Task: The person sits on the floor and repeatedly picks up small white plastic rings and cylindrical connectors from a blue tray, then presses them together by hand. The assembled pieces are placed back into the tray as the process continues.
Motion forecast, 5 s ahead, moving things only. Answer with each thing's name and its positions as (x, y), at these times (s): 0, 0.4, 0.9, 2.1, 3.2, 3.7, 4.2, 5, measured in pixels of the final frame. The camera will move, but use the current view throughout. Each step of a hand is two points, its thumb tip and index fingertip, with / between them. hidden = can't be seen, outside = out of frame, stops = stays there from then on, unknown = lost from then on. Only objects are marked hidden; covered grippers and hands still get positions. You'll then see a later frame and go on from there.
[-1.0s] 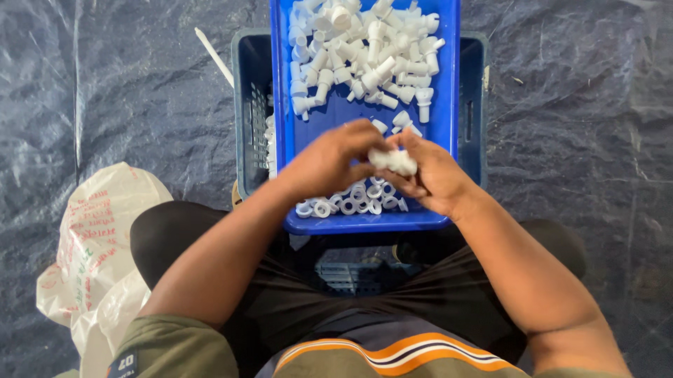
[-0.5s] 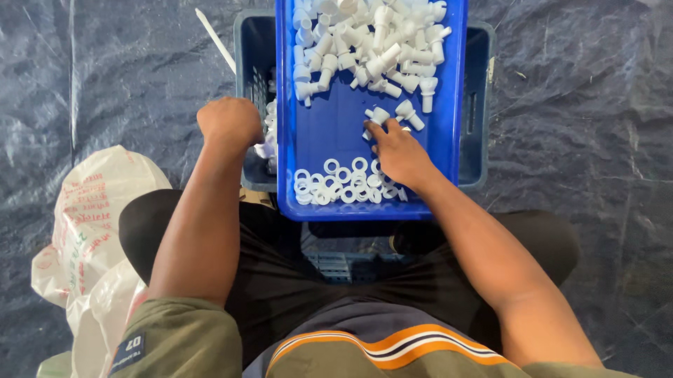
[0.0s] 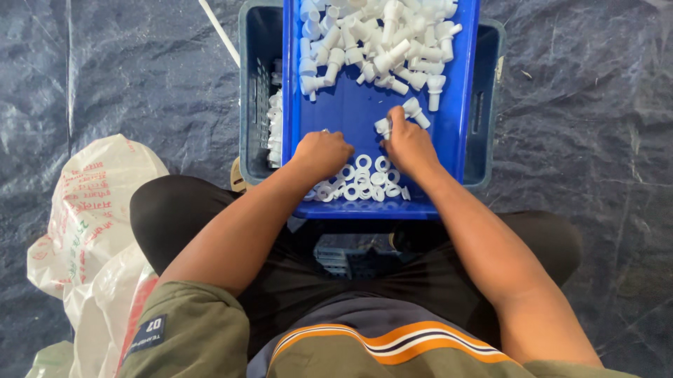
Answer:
white plastic tap-shaped connector: (384, 127) (386, 124) (394, 123) (404, 126) (403, 135) (402, 134) (406, 146) (403, 130)
small white plastic ring: (336, 157) (337, 153) (337, 148) (375, 121) (375, 125) (374, 124) (385, 135) (372, 126)
left hand: (339, 156)/(345, 155) (330, 154)/(340, 153) (338, 143)/(342, 138) (371, 127)/(374, 115) (374, 131)/(373, 124) (375, 126)/(378, 121) (385, 146)/(390, 127) (383, 133)/(381, 118)
right hand: (382, 141)/(391, 117) (377, 134)/(385, 115) (385, 135)/(389, 105) (396, 133)/(397, 118) (389, 140)/(394, 127) (392, 139)/(398, 131) (407, 130)/(405, 134) (408, 135)/(394, 134)

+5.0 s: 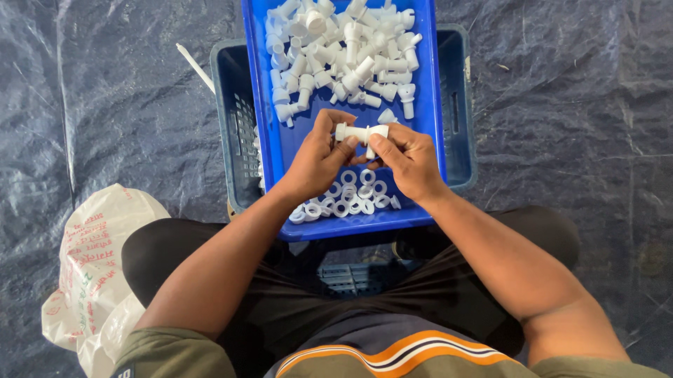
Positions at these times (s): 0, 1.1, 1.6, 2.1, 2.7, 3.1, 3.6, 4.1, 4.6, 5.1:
small white plastic ring: (342, 132) (344, 141) (358, 163) (362, 167) (360, 167) (353, 153) (346, 134) (348, 133) (343, 136) (347, 139)
left hand: (354, 138)/(351, 123) (360, 144)/(347, 132) (379, 168)/(353, 153) (378, 170)/(355, 159) (376, 170)/(354, 160) (372, 159)/(353, 144) (355, 143)/(355, 126) (353, 135)/(354, 130) (355, 138)/(353, 133) (359, 146)/(352, 134)
right hand: (376, 137)/(364, 138) (378, 134)/(369, 132) (375, 133)/(375, 137) (374, 134)/(380, 145) (373, 136)/(368, 142) (375, 132)/(384, 119) (374, 138)/(378, 131) (370, 150)/(381, 136) stops

